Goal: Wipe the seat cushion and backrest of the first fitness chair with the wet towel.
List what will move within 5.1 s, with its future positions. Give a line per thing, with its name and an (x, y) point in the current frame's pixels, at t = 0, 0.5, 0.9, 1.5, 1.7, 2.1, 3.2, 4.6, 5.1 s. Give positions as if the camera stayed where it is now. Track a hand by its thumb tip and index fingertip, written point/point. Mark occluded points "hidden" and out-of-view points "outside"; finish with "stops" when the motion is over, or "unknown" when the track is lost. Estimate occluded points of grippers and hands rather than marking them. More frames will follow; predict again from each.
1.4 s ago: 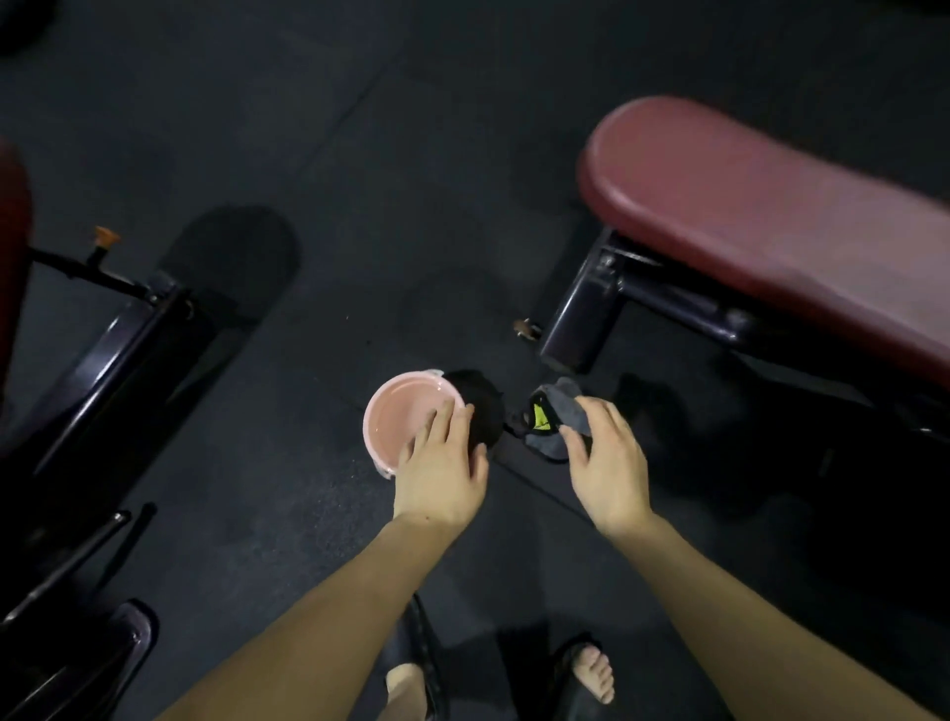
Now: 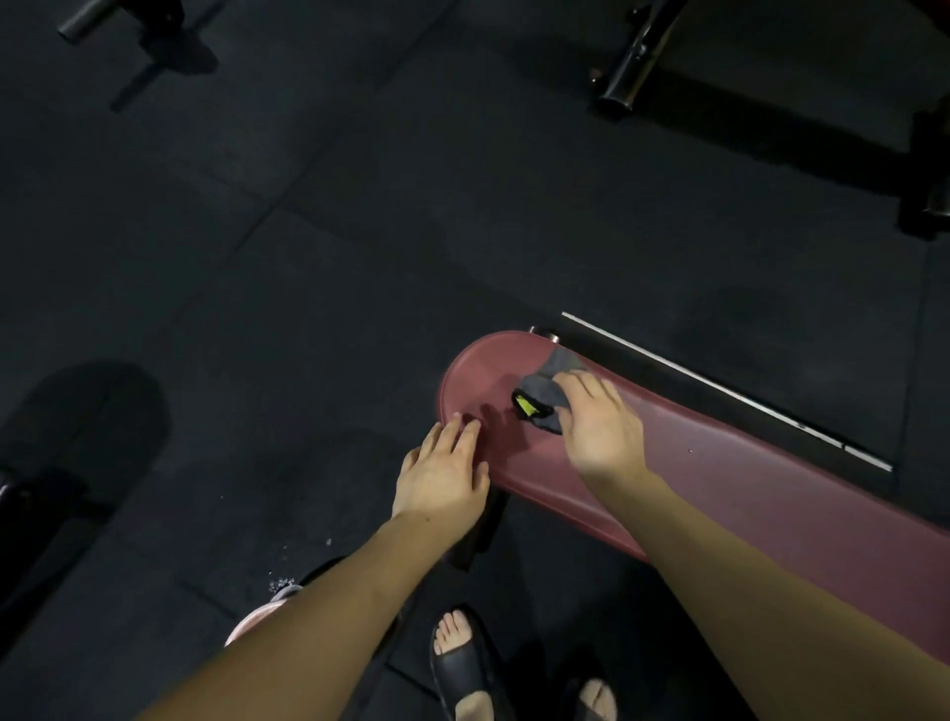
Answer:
dark grey towel: (549, 391) (523, 395) (518, 372) (532, 380) (517, 383) (485, 367) (523, 415) (560, 376) (565, 392)
left hand: (480, 457)/(473, 414) (471, 431)/(460, 389) (466, 421)/(454, 375) (466, 421)/(452, 375) (452, 416)/(450, 376) (436, 429)/(434, 395) (456, 431)/(461, 394) (496, 392)/(503, 363) (493, 395)/(507, 365)
right hand: (564, 408)/(560, 376) (512, 386)/(538, 350) (497, 367)/(523, 334) (513, 376)/(532, 341) (489, 382)/(501, 348) (472, 350)/(474, 322) (498, 412)/(506, 375) (548, 357)/(563, 338) (555, 379)/(574, 352)

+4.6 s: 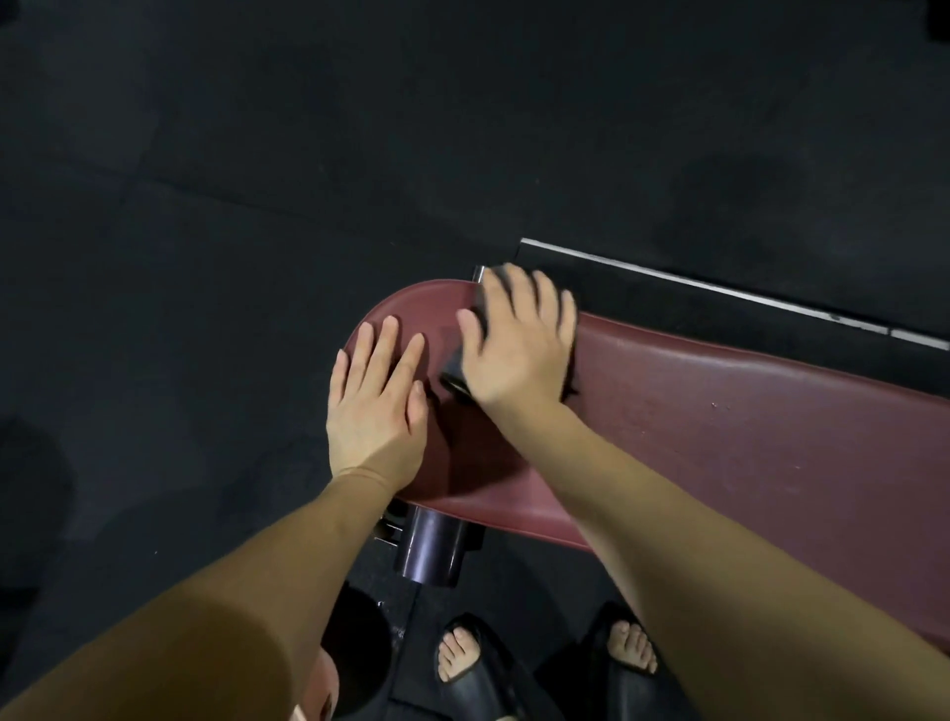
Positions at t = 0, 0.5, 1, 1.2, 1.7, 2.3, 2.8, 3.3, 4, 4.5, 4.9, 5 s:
dark grey towel: (502, 336) (512, 360) (557, 405) (536, 425) (514, 462) (477, 454) (379, 447) (386, 475) (516, 403) (723, 441) (812, 413) (809, 414)
left hand: (409, 383)/(413, 336) (407, 388)/(419, 338) (399, 395)/(414, 344) (393, 398)/(407, 352) (384, 470)/(391, 427) (373, 496)/(384, 443) (302, 508)/(299, 457) (307, 530)/(302, 476) (391, 504)/(396, 443) (575, 486)/(581, 430) (604, 467)/(608, 414) (605, 465)/(610, 413)
right hand: (476, 312)/(496, 277) (491, 344)/(514, 295) (527, 379)/(551, 331) (520, 423)/(520, 371) (490, 460)/(482, 411) (458, 444)/(457, 392) (362, 452)/(339, 415) (374, 481)/(352, 452) (502, 385)/(491, 358) (699, 420)/(722, 379) (813, 403)/(804, 365) (801, 399)/(808, 359)

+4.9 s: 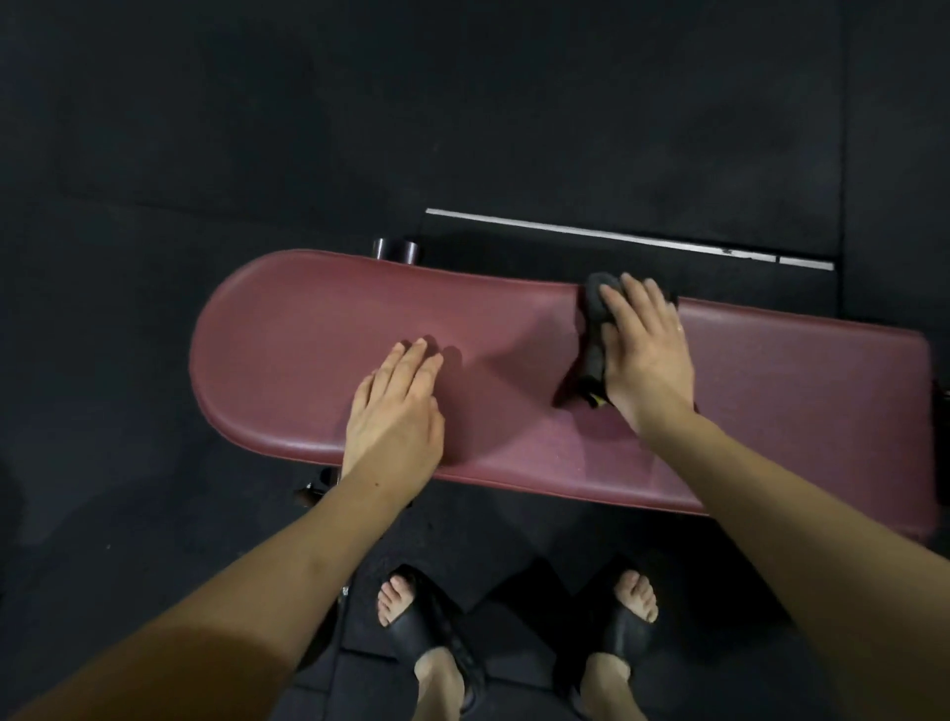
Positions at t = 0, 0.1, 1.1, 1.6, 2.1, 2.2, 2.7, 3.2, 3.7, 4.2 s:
dark grey towel: (615, 333) (613, 334) (594, 406) (571, 472) (598, 479) (610, 479) (650, 471) (634, 386) (636, 352) (646, 344)
left hand: (425, 400)/(432, 355) (428, 399)/(435, 354) (407, 440)/(415, 395) (395, 456)/(404, 408) (410, 477)/(420, 426) (424, 481)/(433, 429) (482, 476)/(489, 425) (530, 440)/(537, 392) (555, 416)/(561, 372) (565, 414)/(572, 368)
right hand: (610, 324)/(609, 292) (600, 321)/(613, 286) (585, 400)/(586, 357) (557, 476)/(552, 429) (582, 486)/(576, 439) (601, 483)/(600, 435) (643, 475)/(633, 428) (631, 380)/(618, 335) (620, 337)/(612, 299) (625, 323)/(625, 288)

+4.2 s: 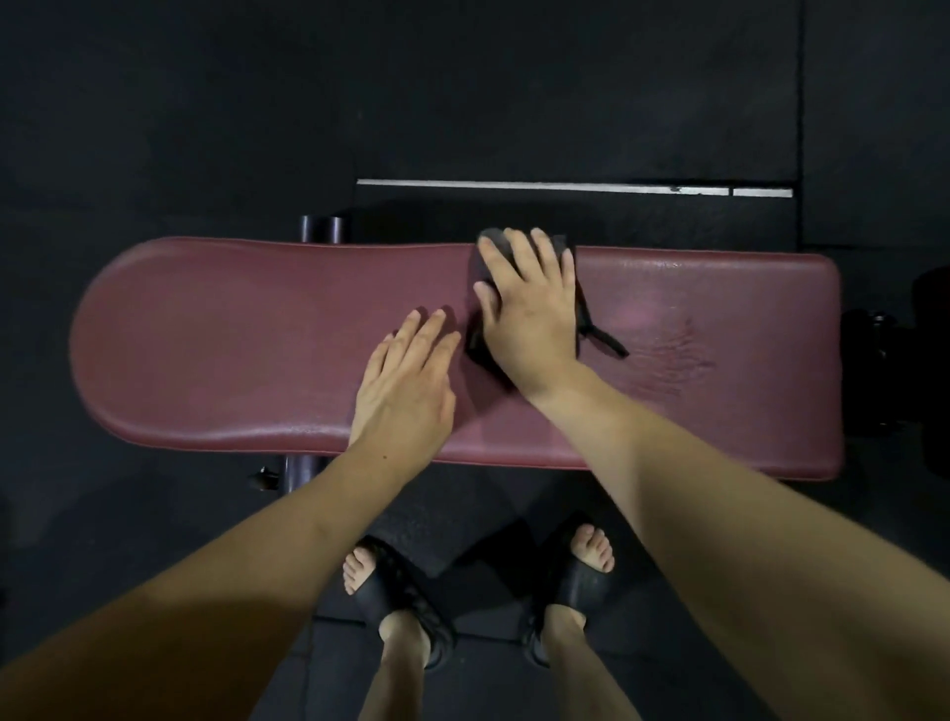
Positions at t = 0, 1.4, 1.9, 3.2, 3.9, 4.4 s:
dark grey towel: (520, 297) (556, 408) (573, 365) (713, 303) (795, 279) (799, 304)
left hand: (437, 378)/(445, 330) (437, 434)/(444, 384) (457, 428)/(465, 374) (591, 396)/(596, 341) (625, 380)/(630, 327) (636, 399)/(646, 348)
right hand: (491, 278)/(493, 240) (543, 419)/(515, 384) (542, 388)/(538, 346) (706, 291)/(702, 263) (791, 269)/(796, 240) (791, 296)/(805, 259)

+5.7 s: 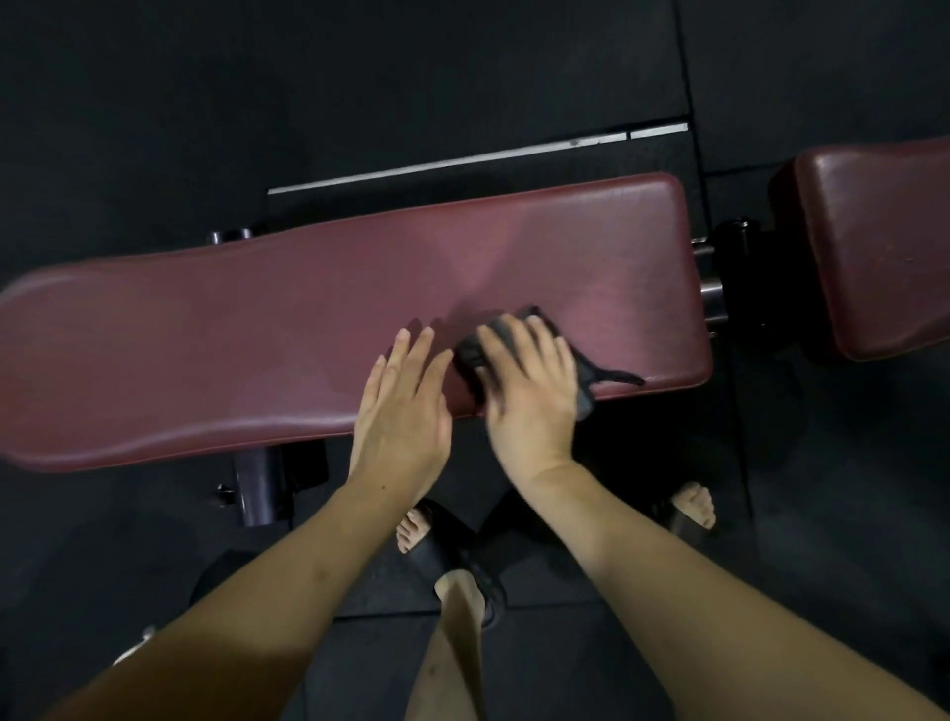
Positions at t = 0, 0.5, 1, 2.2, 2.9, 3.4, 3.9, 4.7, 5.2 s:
dark grey towel: (522, 363) (656, 313) (679, 326) (631, 335) (880, 299) outside (863, 162) outside outside
left hand: (435, 396)/(436, 346) (509, 375)/(515, 328) (543, 320)/(546, 273) (470, 376)/(473, 329) (708, 342)/(707, 293) (857, 275)/(843, 229) (795, 210)/(791, 171) (906, 189)/(879, 150) (896, 218)/(868, 183)
right hand: (493, 360)/(491, 324) (649, 303)/(660, 270) (668, 325)/(682, 287) (626, 334)/(629, 302) (889, 299)/(898, 255) outside (830, 155)/(824, 134) outside outside/(938, 128)

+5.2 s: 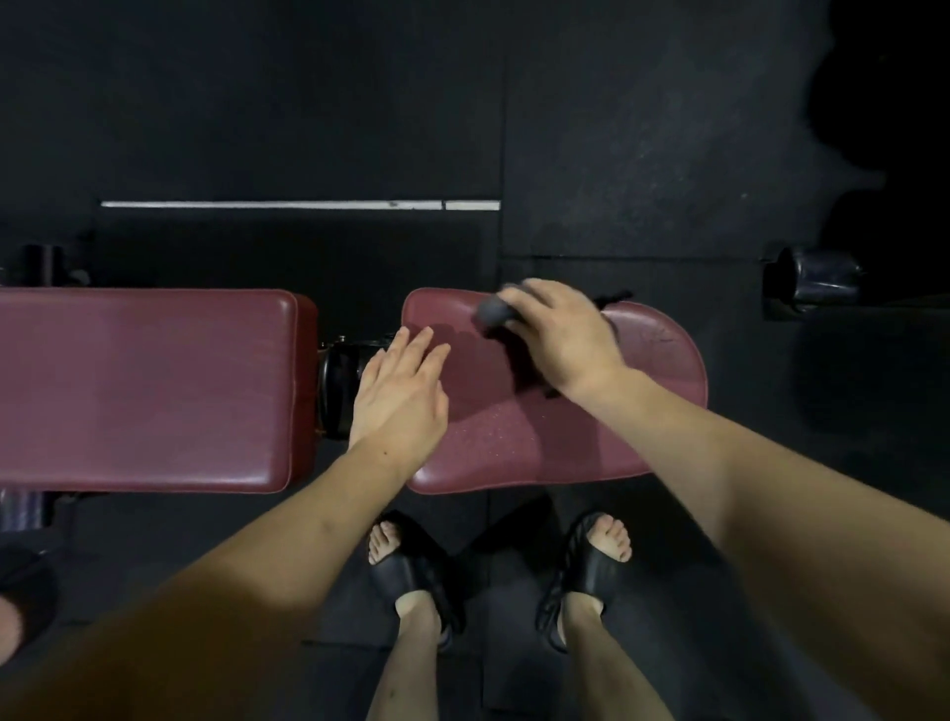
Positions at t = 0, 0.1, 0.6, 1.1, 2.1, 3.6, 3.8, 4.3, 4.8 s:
dark grey towel: (525, 324) (595, 323) (612, 317) (652, 364) (450, 435) (467, 438) (585, 423) (596, 373) (503, 342)
left hand: (433, 377)/(437, 337) (444, 378)/(450, 337) (497, 391)/(506, 350) (516, 411)/(525, 367) (335, 442)/(341, 395) (386, 477)/(385, 432) (415, 473)/(414, 430) (439, 435)/(439, 390) (425, 420)/(421, 375)
right hand: (508, 315)/(512, 295) (590, 315)/(590, 293) (606, 309)/(608, 291) (649, 354)/(657, 325) (424, 455)/(413, 425) (442, 450)/(430, 418) (579, 415)/(571, 384) (587, 356)/(583, 330) (493, 334)/(492, 306)

